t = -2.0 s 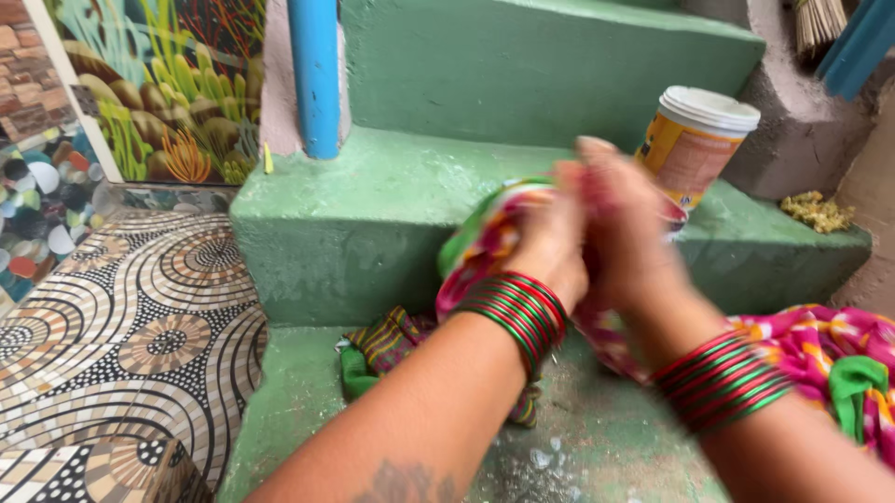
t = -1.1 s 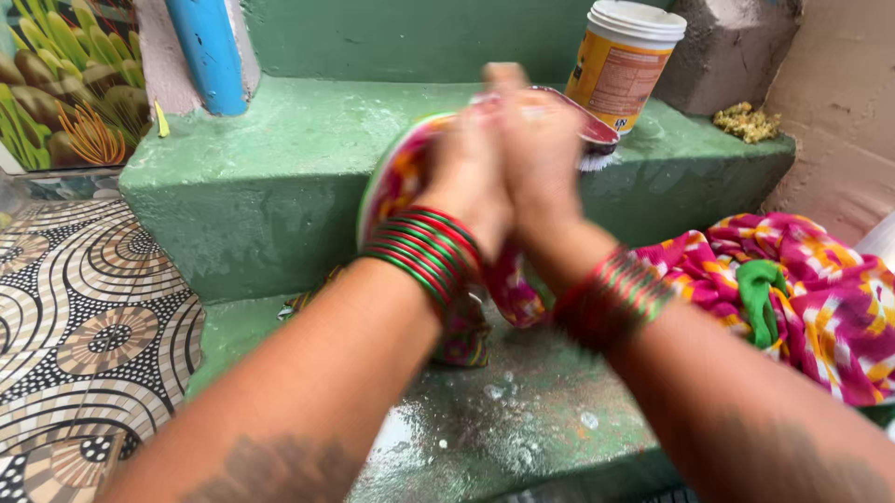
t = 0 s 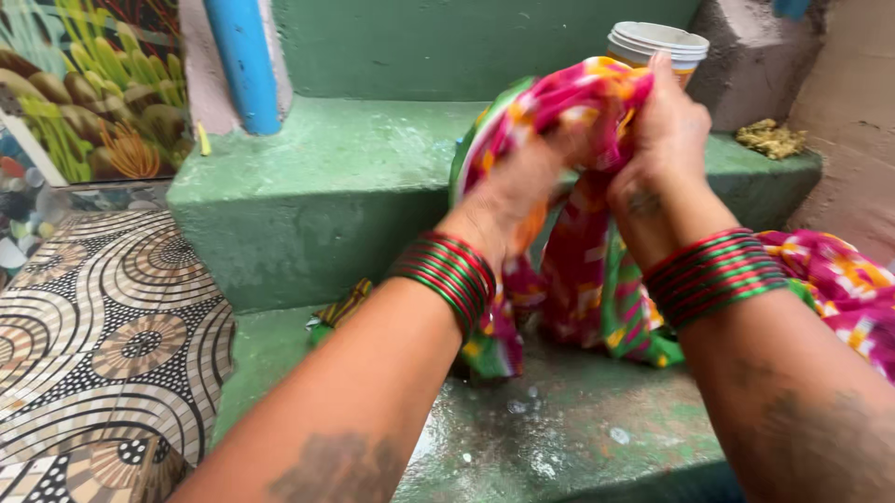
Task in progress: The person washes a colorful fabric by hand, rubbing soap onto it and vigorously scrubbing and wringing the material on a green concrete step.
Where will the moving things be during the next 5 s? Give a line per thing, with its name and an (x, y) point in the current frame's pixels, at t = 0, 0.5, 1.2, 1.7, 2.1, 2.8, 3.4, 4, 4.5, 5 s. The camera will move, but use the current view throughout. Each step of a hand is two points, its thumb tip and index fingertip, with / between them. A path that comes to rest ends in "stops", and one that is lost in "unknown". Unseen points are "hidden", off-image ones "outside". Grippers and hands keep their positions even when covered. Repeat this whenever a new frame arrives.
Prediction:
pink and green patterned fabric: (580, 251) (572, 244) (526, 298) (578, 321) (590, 319) (547, 286) (556, 311) (589, 258) (561, 243) (498, 303)
left hand: (594, 113)/(611, 123) (538, 78)/(559, 107) (523, 111)/(547, 140) (556, 115)/(570, 149) (559, 119)/(573, 148) (521, 122)/(555, 143) (550, 121)/(560, 132) (625, 217)/(633, 162) outside/(497, 12) (487, 75)/(525, 103)
right hand: (664, 52)/(623, 69) (553, 177)/(540, 129) (522, 111)/(528, 151) (580, 79)/(567, 133) (600, 81)/(586, 136) (563, 84)/(555, 138) (576, 89)/(557, 140) (582, 18)/(583, 86) (527, 199)/(525, 189) (487, 103)/(515, 120)

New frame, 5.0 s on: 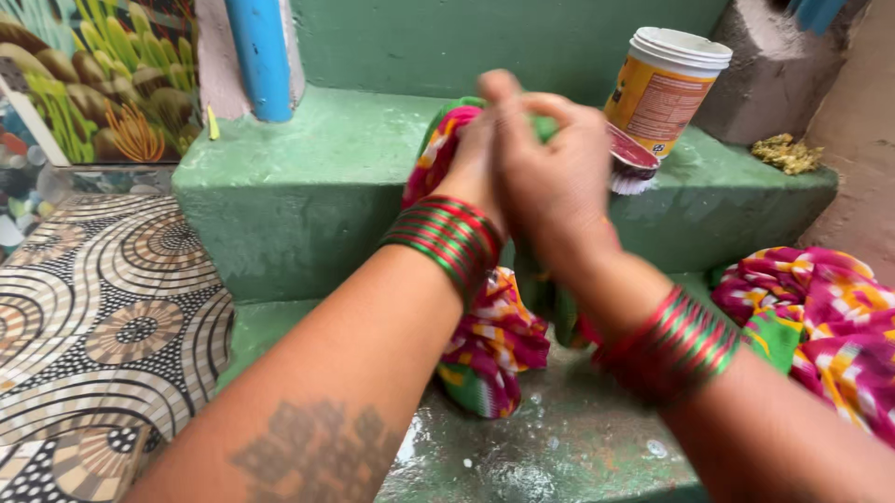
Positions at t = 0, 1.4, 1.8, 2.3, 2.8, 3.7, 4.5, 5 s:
pink and green patterned fabric: (501, 314) (601, 332) (601, 326) (622, 252) (572, 258) (591, 311) (586, 309) (548, 326)
left hand: (497, 89)/(533, 118) (578, 133)/(606, 151) (576, 120)/(602, 138) (584, 6)/(592, 64) (488, 58)/(507, 82) (558, 119)/(590, 141) (607, 126)/(619, 135) (506, 141)/(567, 139)
right hand: (497, 117)/(523, 134) (612, 99)/(602, 116) (619, 90)/(608, 123) (676, 23)/(636, 61) (522, 186)/(506, 158) (581, 109)/(575, 126) (586, 114)/(589, 140) (543, 124)/(534, 153)

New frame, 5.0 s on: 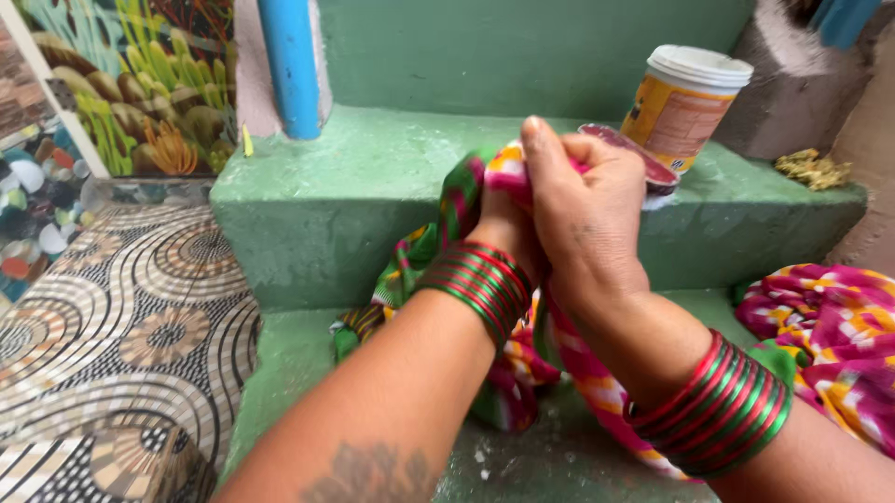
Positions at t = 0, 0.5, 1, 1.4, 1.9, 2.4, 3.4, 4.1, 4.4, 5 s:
pink and green patterned fabric: (566, 342) (623, 272) (575, 266) (662, 252) (620, 344) (576, 349) (622, 342) (625, 263) (602, 285) (641, 240)
left hand: (525, 160)/(585, 159) (507, 60)/(553, 56) (527, 125)/(549, 150) (516, 97)/(536, 134) (597, 161)/(611, 178) (557, 149)/(585, 166) (597, 139)/(615, 147) (544, 7)/(565, 26) (579, 144)/(625, 178) (507, 90)/(531, 122)
right hand: (562, 145)/(552, 172) (646, 80)/(629, 113) (558, 196)/(557, 152) (621, 160)/(609, 169) (619, 125)/(618, 182) (546, 148)/(544, 185) (625, 109)/(617, 156) (680, 49)/(643, 108) (564, 112)/(581, 123) (624, 217)/(595, 211)

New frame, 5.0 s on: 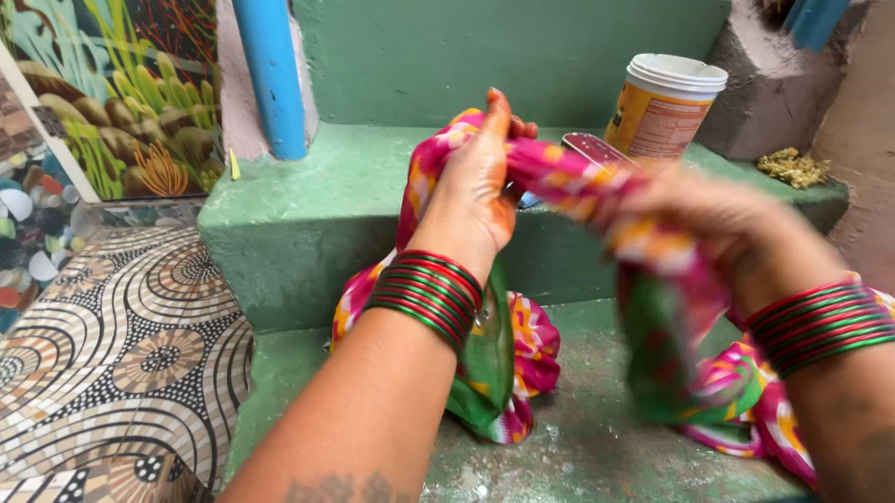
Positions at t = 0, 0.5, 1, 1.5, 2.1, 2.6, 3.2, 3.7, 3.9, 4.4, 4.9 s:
pink and green patterned fabric: (629, 231) (601, 346) (622, 341) (564, 367) (579, 310) (568, 372) (598, 327) (556, 249) (550, 256) (531, 265) (619, 367)
left hand: (493, 85)/(518, 117) (560, 144)/(586, 174) (596, 163)/(603, 179) (542, 175)/(558, 207) (578, 227)/(595, 244) (553, 186)/(566, 203) (566, 157)/(579, 184) (504, 152)/(525, 162) (440, 167)/(465, 179) (559, 255)/(571, 265) (519, 251)/(548, 270)
right hand: (612, 209)/(584, 204) (556, 98)/(551, 143) (608, 113)/(609, 170) (560, 180)/(550, 230) (598, 189)/(584, 243) (574, 199)/(561, 245) (639, 142)/(622, 193) (532, 294)/(528, 247) (580, 280)/(569, 259) (564, 244)/(584, 265) (552, 269)/(544, 301)

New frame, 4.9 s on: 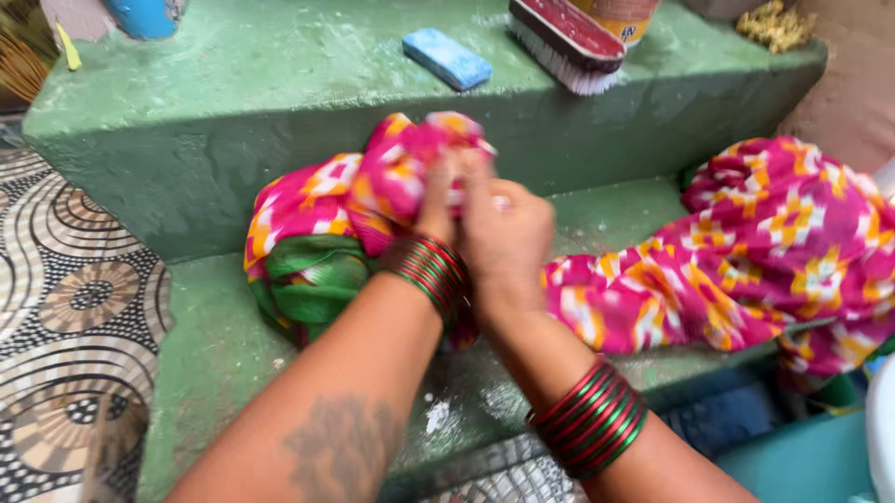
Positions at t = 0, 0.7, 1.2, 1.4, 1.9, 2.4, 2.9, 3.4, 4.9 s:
pink and green patterned fabric: (566, 286) (575, 313) (517, 167) (482, 268) (438, 228) (511, 276) (568, 287) (519, 276) (439, 238)
left hand: (453, 163)/(487, 184) (478, 178)/(490, 205) (397, 94)/(434, 106) (453, 188)/(483, 197) (349, 86)/(380, 113) (419, 185)/(464, 212) (429, 187)/(491, 220) (498, 224)/(506, 232) (478, 224)/(497, 219)
right hand: (495, 183)/(489, 220) (492, 202)/(491, 254) (578, 59)/(525, 123) (424, 100)/(413, 150) (435, 280)/(442, 220) (387, 235)/(410, 261) (450, 181)/(467, 236) (499, 164)/(506, 223) (439, 142)/(434, 187)

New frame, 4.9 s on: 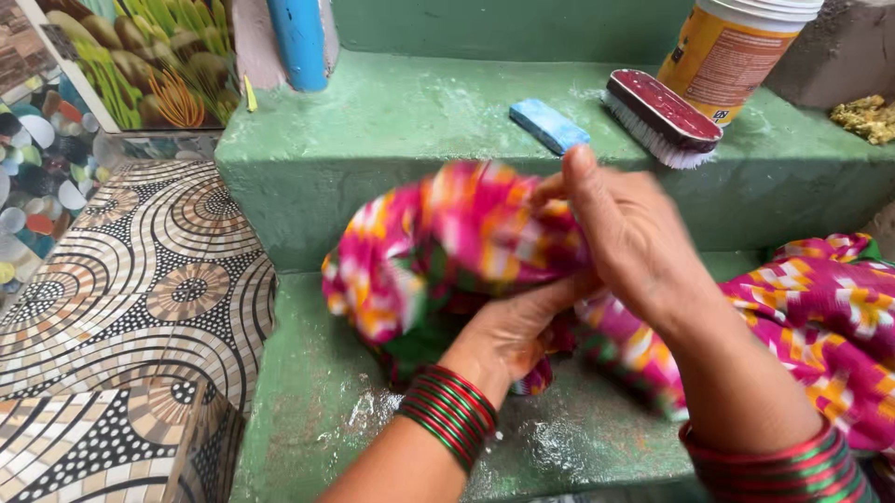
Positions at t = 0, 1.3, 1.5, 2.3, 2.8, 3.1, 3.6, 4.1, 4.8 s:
pink and green patterned fabric: (545, 245) (522, 191) (493, 253) (535, 208) (592, 235) (618, 212) (571, 231) (638, 299) (649, 311)
left hand: (581, 236)/(597, 234) (553, 160)/(575, 212) (609, 199)/(625, 261) (582, 152)/(601, 186) (589, 171)/(632, 193) (540, 108)/(566, 119) (514, 77)/(545, 93) (574, 167)/(599, 173) (546, 154)/(560, 174)
right hand: (577, 158)/(546, 197) (591, 194)/(586, 232) (598, 208)/(587, 242) (591, 149)/(580, 201) (615, 151)/(606, 202) (694, 101)/(658, 152) (561, 288)/(559, 262) (530, 206)/(526, 210) (554, 191)/(543, 228)

